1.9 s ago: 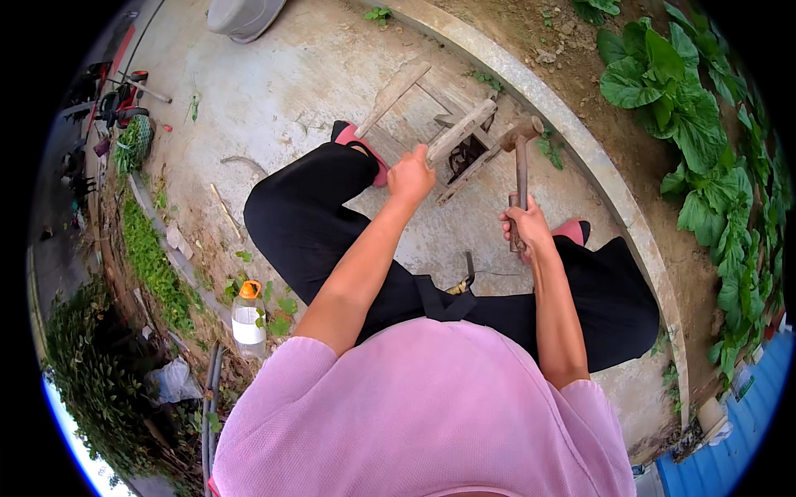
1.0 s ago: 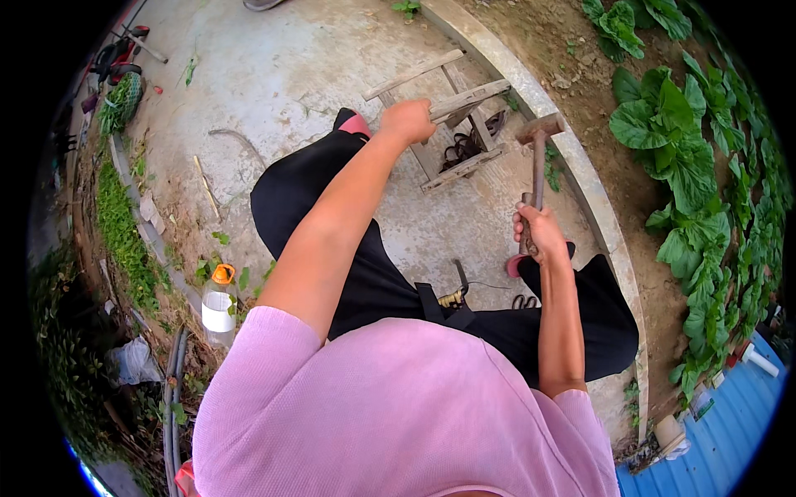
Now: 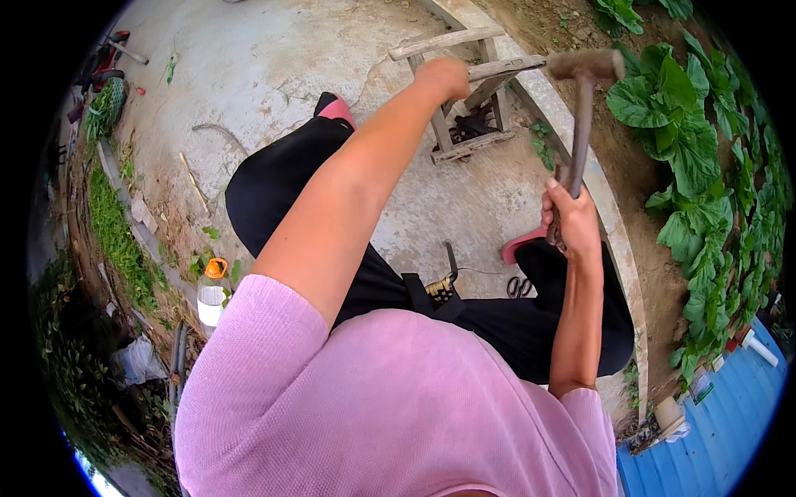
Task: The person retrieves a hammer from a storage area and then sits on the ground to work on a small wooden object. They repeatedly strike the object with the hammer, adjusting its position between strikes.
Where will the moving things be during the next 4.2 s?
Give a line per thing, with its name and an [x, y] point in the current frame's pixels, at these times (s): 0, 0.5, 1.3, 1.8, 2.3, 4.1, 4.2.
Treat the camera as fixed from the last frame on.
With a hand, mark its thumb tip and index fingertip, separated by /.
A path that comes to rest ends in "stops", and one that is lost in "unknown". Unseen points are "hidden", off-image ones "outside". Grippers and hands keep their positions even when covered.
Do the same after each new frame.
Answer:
rusty hammer: [582, 124] [495, 185] [577, 150] [481, 206] [526, 220] [537, 222] [537, 222]
wooden stool frame: [473, 84] [478, 93] [485, 101] [485, 105] [413, 60] [454, 169] [454, 169]
wooden rails with dark straps: [471, 133] [470, 147] [477, 148] [499, 172] stops
left hand: [451, 88]/[449, 83] [462, 82]/[455, 76] [500, 86]/[488, 72] [484, 110]/[479, 90] [379, 75]/[370, 67] [460, 197]/[461, 190] [481, 218]/[487, 209]
right hand: [548, 180]/[549, 194] [484, 221]/[487, 230] [520, 187]/[520, 196] [471, 249]/[476, 257] [503, 236]/[505, 244] [523, 231]/[519, 234] [526, 232]/[521, 235]

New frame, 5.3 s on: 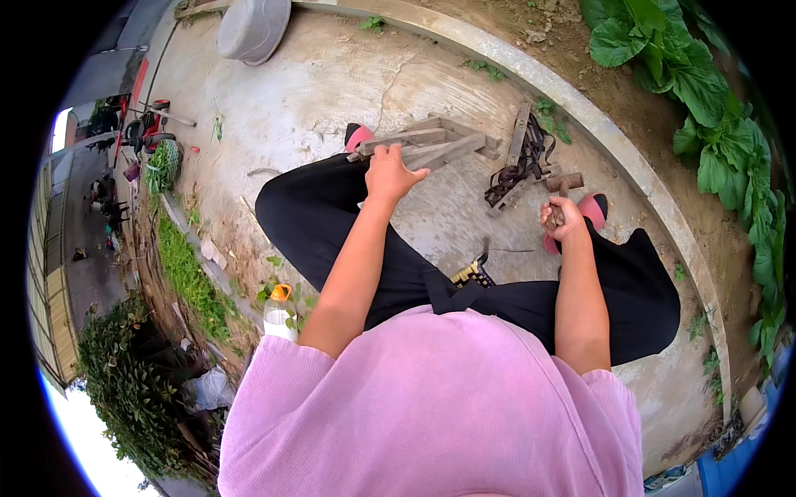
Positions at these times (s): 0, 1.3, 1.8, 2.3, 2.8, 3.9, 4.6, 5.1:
rusty hammer: [561, 196] [550, 198] [548, 201] [549, 198] [547, 196] [555, 179] [551, 50] [534, 107]
wooden stool frame: [429, 142] [455, 109] [452, 106] [444, 106] [439, 113] [472, 84] [466, 87] [463, 88]
left hand: [421, 174]/[396, 149] [449, 143]/[427, 110] [464, 124]/[411, 132] [427, 131]/[414, 123] [425, 141]/[419, 139] [435, 108]/[428, 99] [421, 108]/[419, 98] [438, 116]/[427, 105]
right hand: [549, 197]/[548, 203] [527, 216]/[525, 219] [525, 213]/[523, 216] [522, 208]/[520, 211] [525, 200]/[524, 207] [535, 198]/[535, 203] [523, 118]/[528, 117] [535, 147]/[542, 154]

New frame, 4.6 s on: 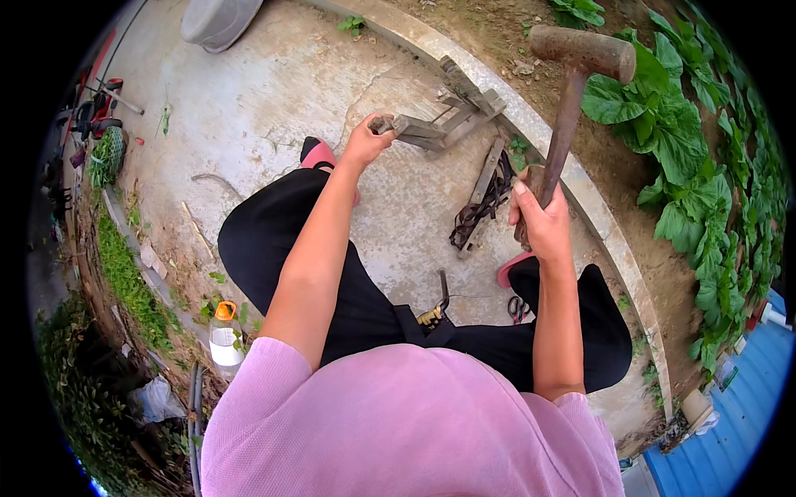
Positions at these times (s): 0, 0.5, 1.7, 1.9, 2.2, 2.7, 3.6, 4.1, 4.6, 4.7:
rusty hammer: [566, 118] [511, 146] [587, 117] [556, 105] [514, 114] [518, 175] [472, 177] [541, 156] [456, 175] [468, 174]
left hand: [395, 134]/[394, 121] [413, 147]/[402, 132] [398, 138]/[389, 127] [394, 143]/[385, 131] [400, 142]/[389, 130] [413, 147]/[401, 137] [407, 144]/[395, 132] [398, 145]/[386, 135] [385, 146]/[373, 135] [385, 146]/[373, 136]
right hand: [518, 184]/[521, 181] [505, 187]/[511, 194] [552, 163]/[552, 170] [524, 147]/[528, 154] [506, 151]/[509, 157] [497, 194]/[501, 196] [486, 209]/[493, 208] [510, 172]/[514, 179] [479, 211]/[485, 207] [488, 210]/[494, 206]

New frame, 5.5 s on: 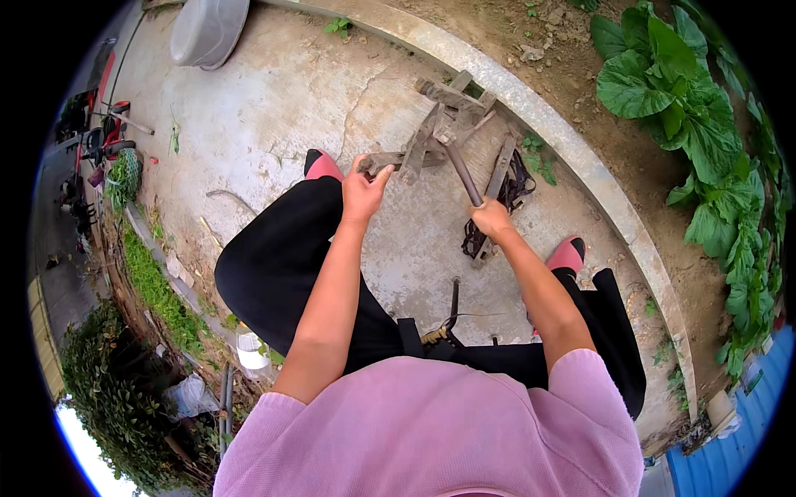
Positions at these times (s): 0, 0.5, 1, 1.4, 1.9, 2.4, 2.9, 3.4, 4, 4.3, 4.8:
rusty hammer: [460, 165] [515, 221] [488, 223] [500, 233] [472, 181] [505, 221] [539, 223] [549, 262] [519, 264] [539, 253] [541, 272]
wooden stool frame: [432, 128] [413, 153] [410, 158] [412, 162] [411, 160] [447, 179] [443, 191] [465, 209] [466, 205] [475, 200] [424, 188]
left hand: [390, 170]/[378, 161] [371, 185]/[374, 185] [388, 195]/[382, 189] [385, 197]/[377, 191] [388, 197]/[379, 191] [417, 207]/[409, 197] [423, 242]/[424, 225] [435, 252]/[432, 245] [456, 160]/[459, 170] [451, 171]/[459, 173] [407, 189]/[405, 190]
right hand: [472, 207]/[479, 208] [488, 238]/[490, 246] [467, 255]/[470, 263] [480, 257]/[483, 264] [466, 236]/[472, 242] [485, 249]/[488, 257] [512, 252]/[514, 260] [519, 289]/[519, 297] [492, 288]/[493, 294] [513, 273]/[510, 278] [512, 290]/[510, 294]

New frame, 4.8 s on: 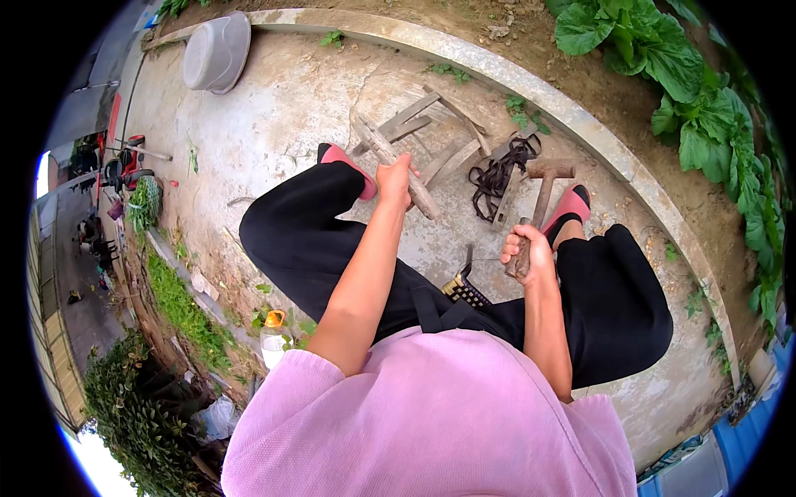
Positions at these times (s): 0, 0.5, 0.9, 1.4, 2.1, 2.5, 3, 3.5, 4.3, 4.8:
rusty hammer: [541, 204] [507, 161] [487, 183] [489, 137] [481, 142] [491, 57] [500, 145] [471, 51] [451, 67] [469, 174]
wooden stool frame: [420, 149] [409, 146] [416, 145] [398, 148] [414, 142] [407, 139] [396, 146] [391, 152] [394, 168] [383, 170]
left hand: [407, 155]/[405, 157] [408, 144]/[403, 145] [415, 141]/[406, 138] [391, 147]/[386, 145] [420, 151]/[407, 141] [408, 145]/[398, 135] [388, 163]/[379, 153] [384, 168]/[374, 159] [398, 194]/[386, 182] [383, 190]/[374, 181]
right hand: [518, 226]/[517, 231] [495, 219]/[496, 226] [491, 221]/[497, 228] [485, 186]/[493, 195] [492, 182]/[497, 186] [484, 104]/[494, 115] [501, 177]/[507, 182] [459, 102]/[472, 115] [463, 119]/[476, 124] [488, 218]/[497, 221]

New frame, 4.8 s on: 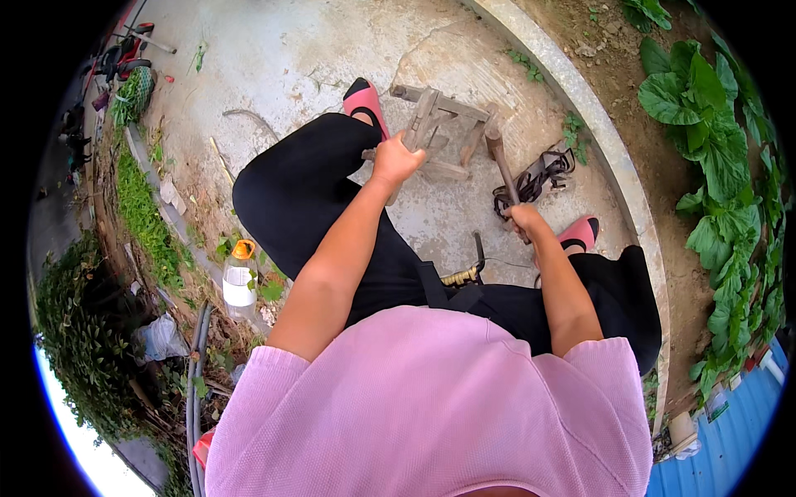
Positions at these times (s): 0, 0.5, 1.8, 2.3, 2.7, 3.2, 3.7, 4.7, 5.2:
rusty hammer: [502, 165] [562, 75] [499, 134] [520, 132] [527, 104] [515, 149] [540, 189] [565, 172] [549, 190]
wooden stool frame: [432, 133] [440, 130] [441, 101] [442, 96] [442, 96] [450, 98] [476, 100] [464, 102] [457, 123]
left hand: [421, 153]/[412, 138] [431, 146]/[421, 134] [441, 91]/[427, 89] [443, 84]/[431, 89] [440, 78]/[426, 82] [440, 102]/[432, 99] [466, 108]/[456, 99] [453, 125]/[441, 118] [458, 138]/[450, 131]
right hand: [505, 214]/[513, 220] [545, 137]/[556, 152] [504, 178]/[510, 180] [530, 187]/[535, 190] [513, 160]/[519, 164] [507, 192]/[514, 198] [520, 230]/[525, 236] [548, 174]/[553, 184] [534, 210]/[540, 218]

